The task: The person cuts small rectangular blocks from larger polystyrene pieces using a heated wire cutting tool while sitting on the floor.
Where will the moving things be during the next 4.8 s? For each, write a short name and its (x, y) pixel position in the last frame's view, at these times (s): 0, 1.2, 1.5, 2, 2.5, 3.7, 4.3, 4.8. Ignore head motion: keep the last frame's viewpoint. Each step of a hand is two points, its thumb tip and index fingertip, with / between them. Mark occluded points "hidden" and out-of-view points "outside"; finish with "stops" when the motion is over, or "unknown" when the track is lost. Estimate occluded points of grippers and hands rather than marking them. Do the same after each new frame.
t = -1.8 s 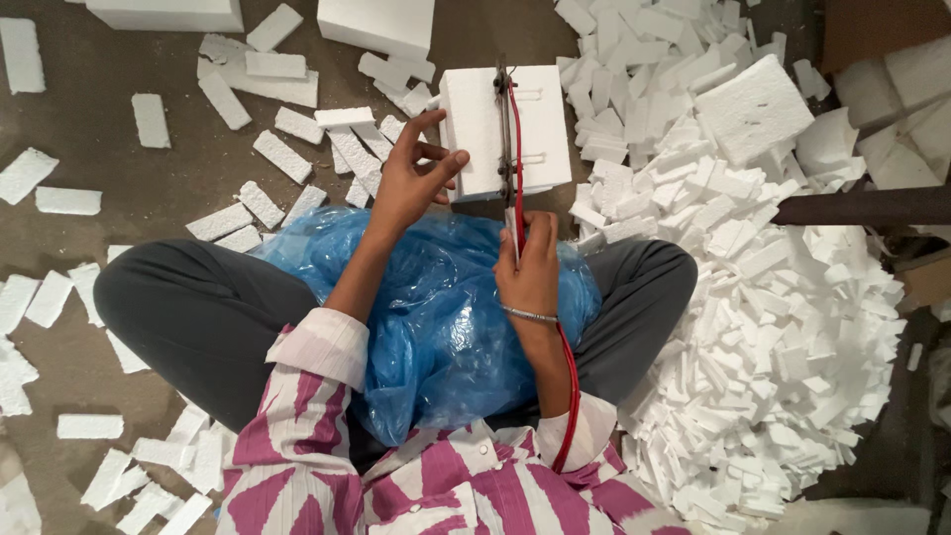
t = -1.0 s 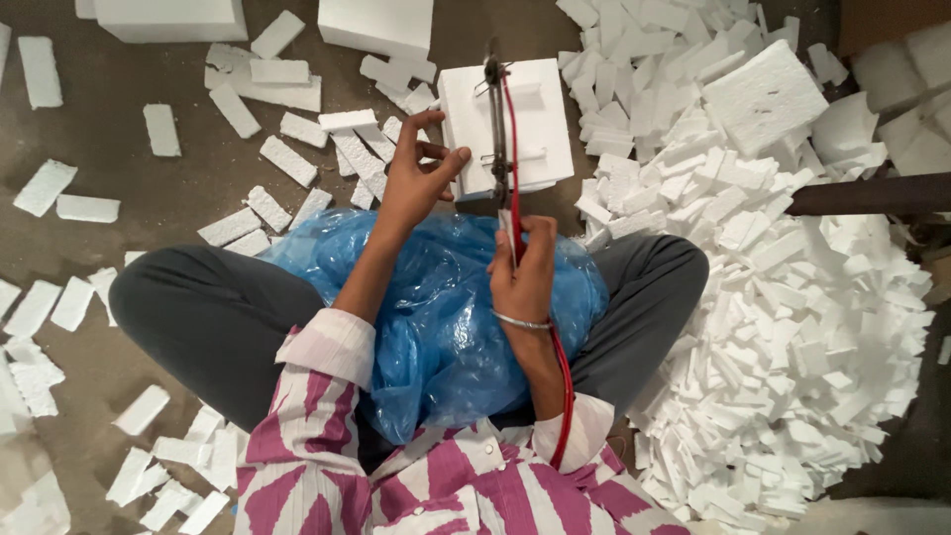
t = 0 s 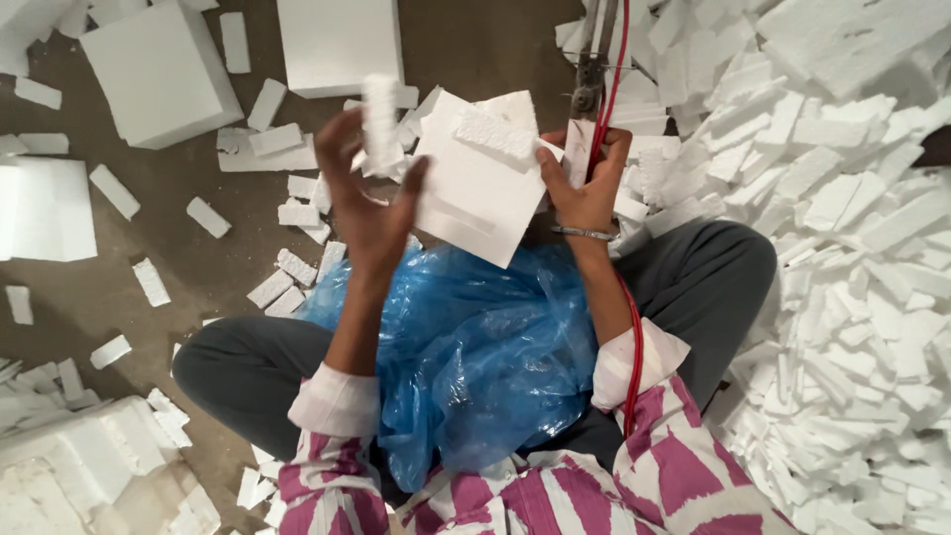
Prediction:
hot wire cutter with red cable: (590, 82) (523, 175) (512, 170) (499, 175) (482, 187) (439, 208) (604, 118) (590, 118)
white square foam block: (478, 178) (463, 171) (454, 176) (453, 174) (457, 175) (464, 175) hidden hidden
worn, pitted foam base block: (511, 113) (511, 113) (511, 113) (511, 113) (511, 113) (511, 113) (511, 113) (488, 166)
left hand: (429, 161)/(359, 113) (412, 179)/(378, 130) (413, 178)/(379, 131) (408, 180)/(372, 134) (415, 200)/(388, 159) (422, 201)/(394, 163) (127, 425)/(122, 348) (327, 96)/(289, 27)
right hand: (541, 152)/(585, 138) (541, 263)/(556, 245) (528, 256)/(546, 240) (519, 257)/(529, 241) (496, 264)/(511, 253) (465, 286)/(478, 269) (543, 180)/(592, 175) (534, 179)/(583, 169)

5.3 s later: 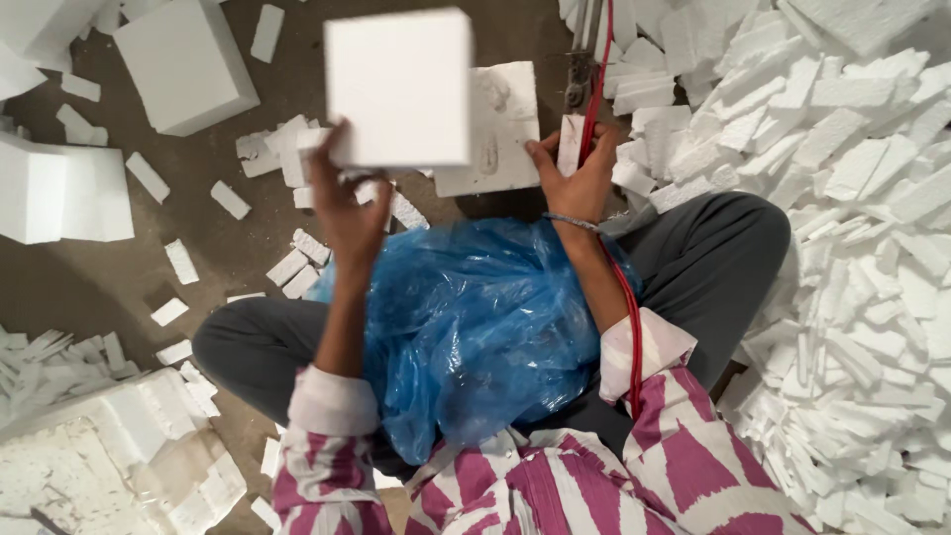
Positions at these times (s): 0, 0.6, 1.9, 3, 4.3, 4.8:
hot wire cutter with red cable: (582, 74) (580, 79) (539, 111) (487, 146) (427, 164) (607, 23)
white square foam block: (398, 89) (463, 119) (455, 137) (444, 140) (440, 139) (432, 153)
worn, pitted foam base block: (498, 129) (498, 187) hidden hidden hidden hidden
left hand: (382, 175)/(340, 125) (460, 203)/(422, 155) (460, 208)/(416, 162) (452, 212)/(410, 161) (445, 212)/(402, 165) (410, 206)/(397, 178)
right hand: (527, 139)/(575, 128) (545, 142)/(583, 130) (550, 207)/(571, 194) (501, 227)/(515, 213) (453, 250)/(462, 229) (558, 112)/(606, 96)

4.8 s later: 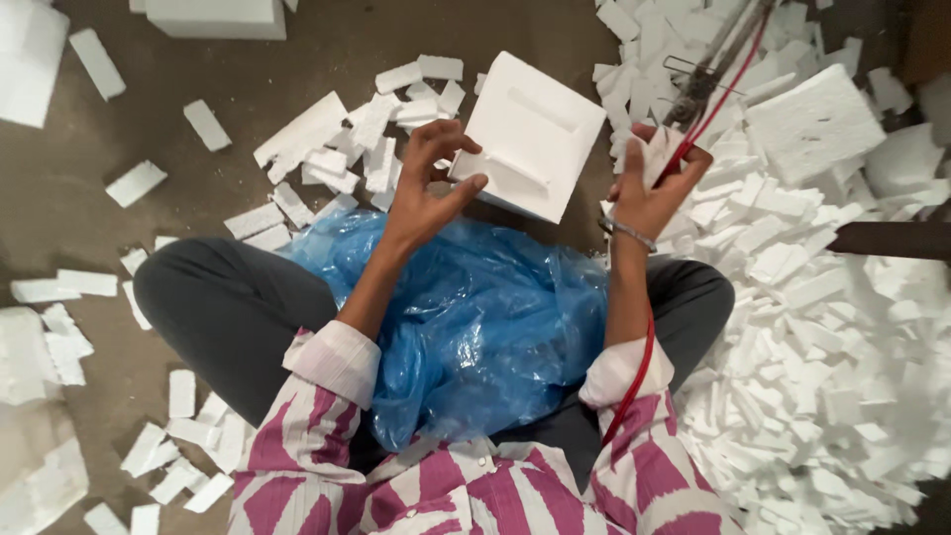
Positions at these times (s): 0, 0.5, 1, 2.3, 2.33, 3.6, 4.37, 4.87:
hot wire cutter with red cable: (701, 86) (638, 90) (662, 109) (560, 137) (559, 137) (499, 150) (659, 99) (630, 113)
white square foam block: (528, 137) (519, 138) (521, 133) (503, 128) (503, 128) (508, 126) (517, 128) (495, 142)
left hand: (481, 179)/(478, 148) (423, 126)/(416, 113) (503, 204)/(480, 126) (487, 199)/(466, 125) (487, 200)/(466, 126) (485, 201)/(466, 133) (496, 200)/(443, 127) (403, 154)/(397, 118)
right hand: (634, 142)/(673, 143) (580, 134)/(624, 130) (608, 185)/(635, 188) (558, 216)/(574, 202) (557, 217)/(571, 203) (502, 231)/(517, 216) (612, 174)/(633, 167) (580, 164)/(615, 166)

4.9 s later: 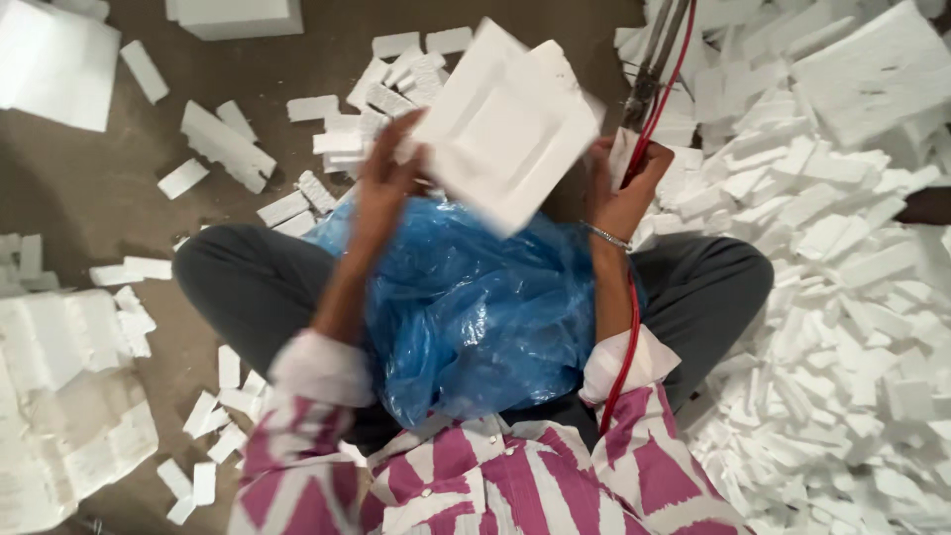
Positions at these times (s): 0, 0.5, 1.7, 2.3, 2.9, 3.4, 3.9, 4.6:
hot wire cutter with red cable: (646, 86) (639, 94) (654, 95) (668, 101) (660, 97) (663, 93) (669, 85) (598, 101)
white square foam block: (238, 15) (238, 15) outside (550, 92) (555, 74) (550, 72) (537, 82) (522, 95)
worn, pitted foam base block: (562, 71) (531, 120) (538, 111) hidden hidden hidden hidden hidden
left hand: (413, 151)/(407, 116) outside (224, 32)/(200, 35) (476, 153)/(458, 143) (508, 164)/(500, 95) (510, 162)/(494, 102) (511, 165)/(488, 110) (511, 169)/(490, 113)
right hand: (597, 146)/(635, 145) (581, 144)/(627, 138) (592, 147)/(635, 148) (602, 143)/(643, 148) (599, 147)/(642, 146) (599, 146)/(644, 144) (612, 143)/(647, 144) (581, 196)/(603, 183)

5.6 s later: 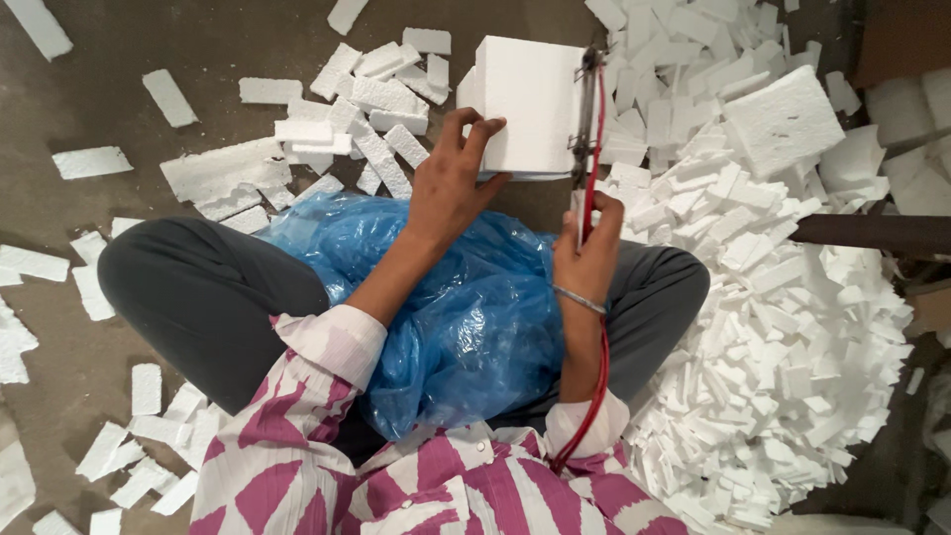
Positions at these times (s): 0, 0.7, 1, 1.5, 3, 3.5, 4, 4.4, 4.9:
hot wire cutter with red cable: (585, 134) (558, 124) (543, 126) (526, 123) (669, 69) (617, 113) (590, 102) (585, 109) (595, 99)
white square foam block: (535, 107) (537, 103) (535, 102) (537, 102) (542, 72) (539, 92) (530, 92) stops
left hand: (502, 176)/(498, 121) (496, 175)/(493, 117) (494, 174)/(492, 116) (495, 172)/(489, 115) (512, 165)/(476, 76) (499, 171)/(493, 98) (497, 169)/(488, 94) stops
right hand: (569, 212)/(589, 198) (540, 208)/(558, 196) (529, 209)/(546, 197) (515, 211)/(534, 196) (627, 108)/(654, 113) (597, 207)/(616, 193) (584, 182)/(601, 170) (576, 186)/(593, 173) (588, 189)/(603, 175)

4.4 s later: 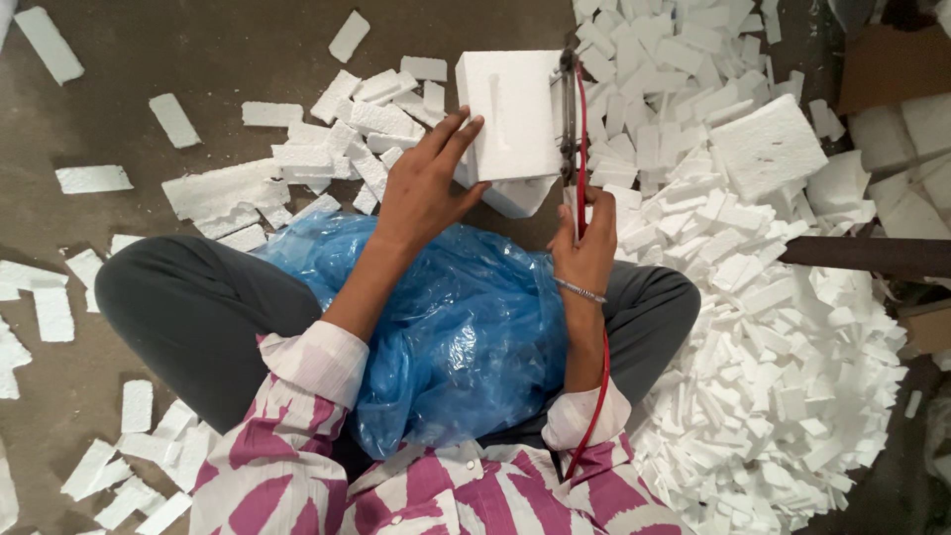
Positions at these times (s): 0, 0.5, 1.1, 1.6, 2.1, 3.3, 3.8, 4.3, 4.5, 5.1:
hot wire cutter with red cable: (571, 131) (579, 121) (546, 130) (524, 135) (509, 139) (610, 104) (612, 107) (620, 92) (625, 91) (622, 100)
worn, pitted foam base block: (520, 198) (520, 198) (520, 198) (520, 198) (520, 198) (520, 198) (511, 120) (510, 117) stops
left hand: (485, 186)/(477, 116) (482, 187)/(475, 117) (484, 186)/(472, 117) (483, 194)/(471, 124) (483, 195)/(471, 129) (446, 155)/(429, 119) outside outside outside outside/(58, 1)
right hand: (562, 203)/(578, 191) (573, 205)/(588, 193) (541, 209)/(557, 194) (521, 217)/(538, 200) (507, 220)/(522, 203) (550, 156)/(594, 153) (523, 149)/(580, 152) (547, 145)/(595, 142) (547, 148)/(598, 142) (546, 151)/(593, 149)

